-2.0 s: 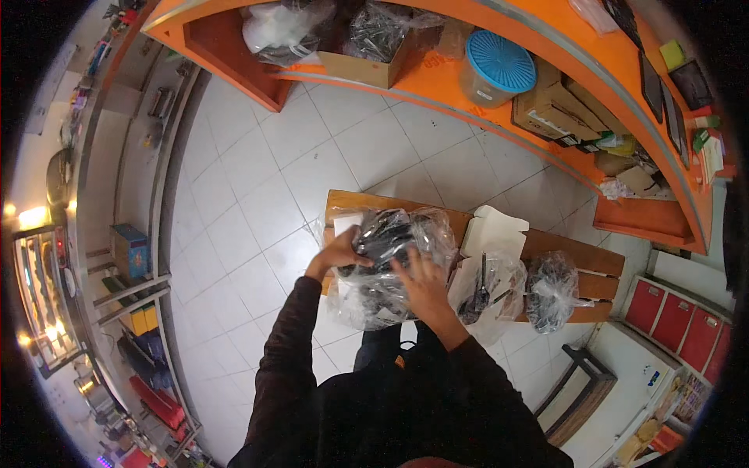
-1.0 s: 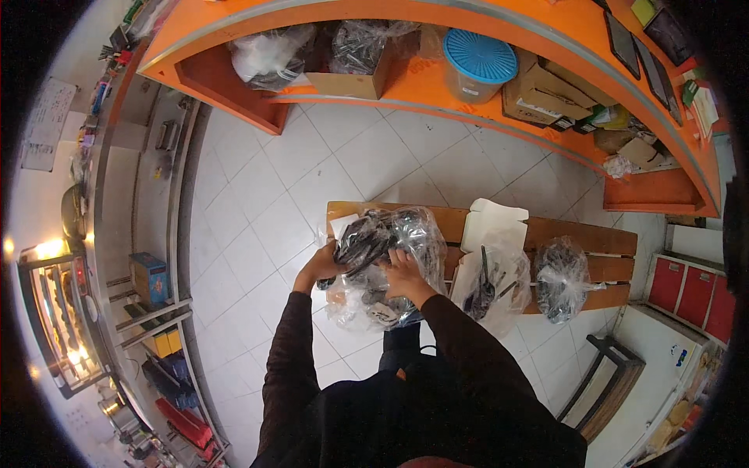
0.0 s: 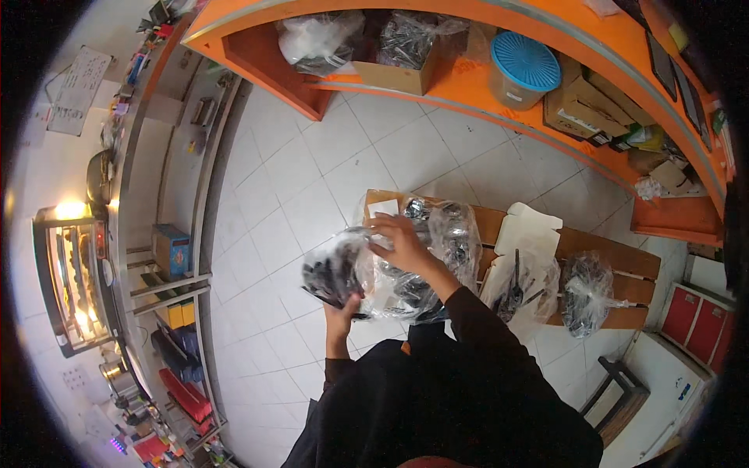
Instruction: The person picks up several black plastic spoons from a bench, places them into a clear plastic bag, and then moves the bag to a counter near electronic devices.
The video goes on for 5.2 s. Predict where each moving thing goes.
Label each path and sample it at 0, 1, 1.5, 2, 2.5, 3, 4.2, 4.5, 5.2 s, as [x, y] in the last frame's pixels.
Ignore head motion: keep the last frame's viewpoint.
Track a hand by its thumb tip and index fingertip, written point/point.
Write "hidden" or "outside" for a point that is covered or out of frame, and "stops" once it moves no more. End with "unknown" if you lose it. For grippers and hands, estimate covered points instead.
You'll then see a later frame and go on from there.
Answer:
bunch of black plastic spoons: [335, 271] [474, 286] [505, 288] [507, 289] [484, 281] [503, 292] [502, 295] [516, 294] [451, 293]
left hand: [359, 295]/[352, 283] [476, 309]/[476, 302] [509, 313]/[509, 308] [513, 312]/[509, 304] [499, 301]/[498, 296] [509, 317]/[505, 306] [506, 314]/[503, 306] [512, 308]/[508, 301] [460, 300]/[455, 297]
right hand: [372, 247]/[368, 231] [519, 298]/[530, 291] [530, 298]/[525, 298] [527, 307]/[537, 299] [524, 302]/[533, 295] [520, 311]/[531, 297] [513, 313]/[516, 296] [521, 303]/[520, 298] [536, 298]/[543, 287]

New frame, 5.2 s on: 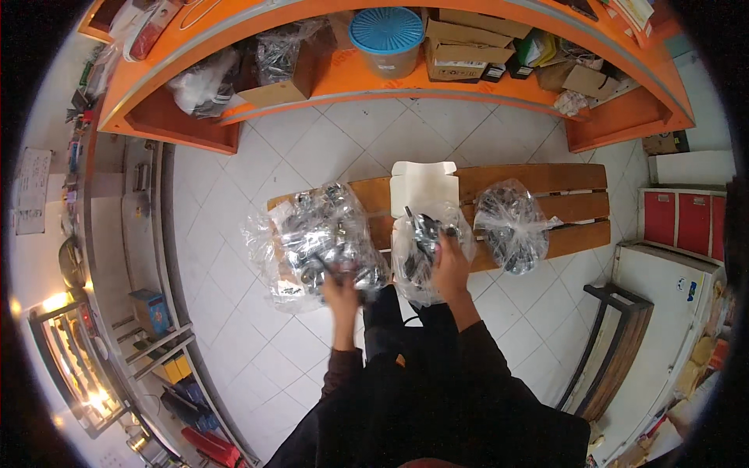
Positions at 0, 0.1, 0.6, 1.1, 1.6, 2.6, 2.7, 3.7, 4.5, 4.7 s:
bunch of black plastic spoons: [337, 263] [307, 264] [400, 268] [441, 238] [447, 243] hidden hidden hidden hidden hidden
handful of black plastic spoons: hidden hidden hidden hidden hidden [304, 225] [303, 225] [339, 236] [422, 251] [431, 241]
left hand: [346, 267]/[345, 267] [319, 269]/[320, 263] [399, 278]/[398, 272] [386, 279]/[395, 279] [236, 251]/[237, 243] [304, 233]/[301, 227] [302, 232]/[299, 226] [354, 249]/[357, 249] [411, 271]/[411, 271] [407, 267]/[411, 268]
right hand: [438, 247]/[443, 233] [455, 254]/[462, 238] [400, 277]/[400, 272] [427, 251]/[434, 243] [437, 258]/[470, 249] [323, 267]/[314, 243] [324, 268]/[315, 241] [390, 236]/[395, 231] [425, 256]/[432, 245] [431, 250]/[434, 241]

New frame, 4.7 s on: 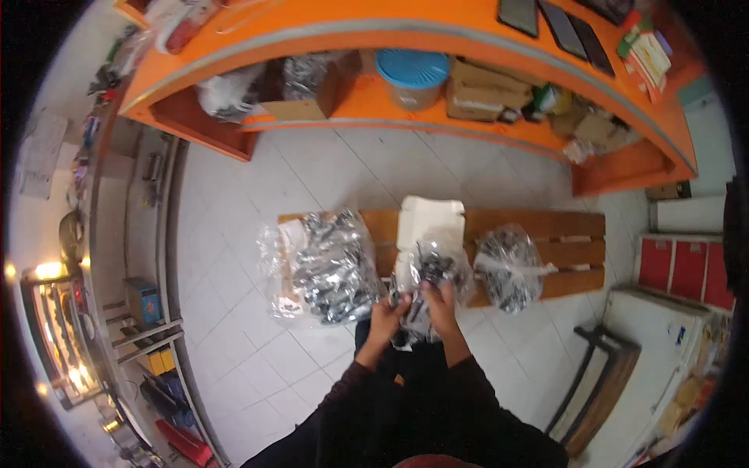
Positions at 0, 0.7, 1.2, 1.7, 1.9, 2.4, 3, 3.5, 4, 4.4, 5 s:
large clear plastic bag of spoons: [325, 267] [325, 267] [325, 267] [328, 277] [334, 276] [343, 277] [337, 279] [345, 274] [319, 265] stops
single black plastic spoon: [393, 298] [255, 237] [267, 248] [279, 260] [267, 257] [270, 257] [283, 254] [295, 251] [250, 247] [293, 255] [314, 309]
bunch of wrapped black spoons: hidden hidden hidden hidden hidden hidden [327, 238] [324, 221] [303, 198] [365, 258] [394, 272]
left hand: [406, 298]/[409, 298] [264, 238]/[267, 233] [314, 243]/[315, 242] [286, 268]/[282, 262] [279, 261]/[275, 262] [281, 259]/[276, 261] [306, 266]/[293, 261] [309, 262]/[297, 252] [266, 246]/[258, 234] [322, 261]/[308, 249] [325, 296]/[309, 304]
right hand: [430, 283]/[433, 275] [440, 283]/[475, 276] [357, 239]/[367, 226] [332, 246]/[329, 242] [330, 245]/[329, 243] [343, 243]/[338, 236] [333, 241]/[329, 227] [322, 224]/[327, 206] [292, 217]/[292, 204] [366, 255]/[373, 244] [397, 269]/[401, 256]

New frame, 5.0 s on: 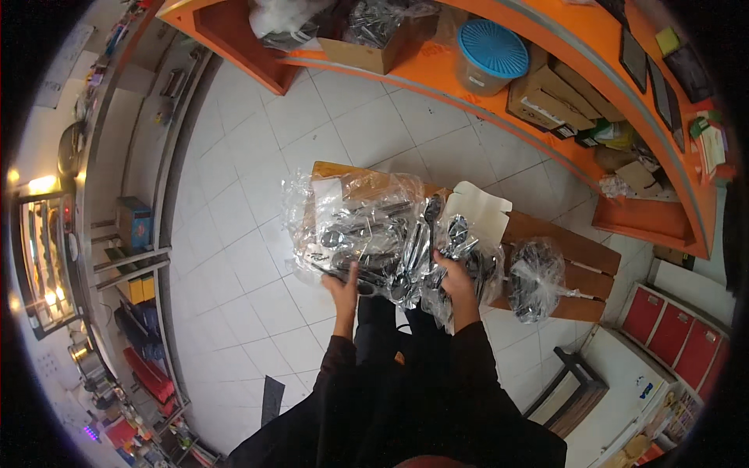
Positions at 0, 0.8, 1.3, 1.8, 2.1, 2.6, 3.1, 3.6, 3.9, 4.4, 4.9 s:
single black plastic spoon: [337, 277] [454, 257] hidden hidden hidden hidden hidden hidden hidden hidden hidden
bunch of wrapped black spoons: [431, 255] [512, 317] [468, 307] [453, 304] [437, 302] [432, 304] [418, 308] [437, 258] [427, 261] [405, 252] [468, 296]
left hand: [352, 266]/[331, 271] [475, 288]/[462, 269] [488, 322]/[482, 297] [461, 313]/[452, 288] [451, 308]/[443, 284] [439, 309]/[434, 286] [427, 300]/[427, 291] [447, 257]/[444, 240] [446, 255]/[443, 239] [427, 257]/[417, 241] [468, 324]/[464, 296]
right hand: [436, 253]/[440, 240] [519, 324]/[526, 315] [482, 306]/[486, 292] [492, 296]/[484, 284] [490, 293]/[484, 292] [480, 293]/[473, 288] [472, 284]/[483, 275] [448, 284]/[484, 268] [451, 287]/[473, 265] [455, 269]/[472, 257] [465, 305]/[465, 295]

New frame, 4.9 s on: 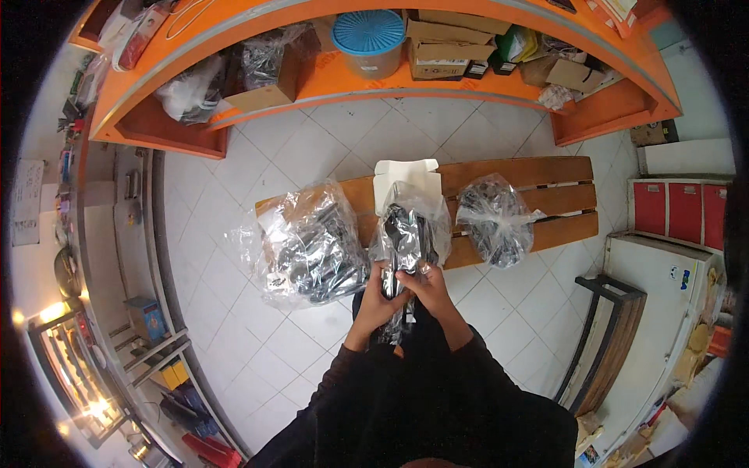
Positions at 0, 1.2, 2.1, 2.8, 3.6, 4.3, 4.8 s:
bunch of wrapped black spoons: [400, 263] [361, 295] [392, 288] [348, 302] [376, 291] [368, 294] [391, 281]
left hand: [413, 291]/[396, 265] [332, 268]/[340, 267] [388, 272]/[363, 252] [339, 290]/[331, 280] [368, 267]/[349, 255] [348, 271]/[338, 267] [373, 256]/[366, 245]
right hand: [399, 273]/[399, 263] [411, 253]/[421, 232] [413, 278]/[426, 258] [401, 251]/[413, 232] [393, 272]/[396, 270] [410, 235]/[419, 243] [393, 285]/[396, 264]

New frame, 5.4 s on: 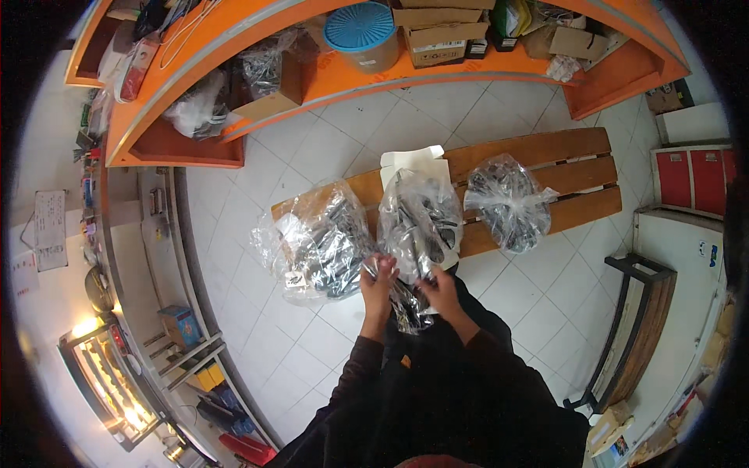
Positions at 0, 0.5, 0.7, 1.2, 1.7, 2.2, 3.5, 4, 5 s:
large clear plastic bag of spoons: [316, 242] [316, 242] [316, 242] [316, 242] [345, 246] [326, 246] [332, 259] [339, 261] [260, 257]
bunch of wrapped black spoons: [404, 292] [388, 273] [383, 260] [413, 272] [434, 218] hidden hidden hidden hidden
bundle of wrapped black spoons: hidden hidden hidden hidden hidden hidden [326, 235] [331, 241] [299, 208]
left hand: [385, 263]/[380, 256] [374, 259]/[365, 248] [383, 254]/[371, 244] [367, 252]/[358, 242] [272, 249]/[275, 244] [302, 253]/[311, 231] [321, 257]/[303, 238] [331, 268]/[324, 254] [288, 251]/[266, 214]
right hand: [418, 278]/[427, 264] [417, 228]/[432, 215] [403, 268]/[401, 251] [420, 264]/[421, 263] [433, 229]/[448, 215] [305, 231]/[301, 226] [343, 237]/[344, 218] [337, 233]/[328, 224] [288, 217]/[291, 196]

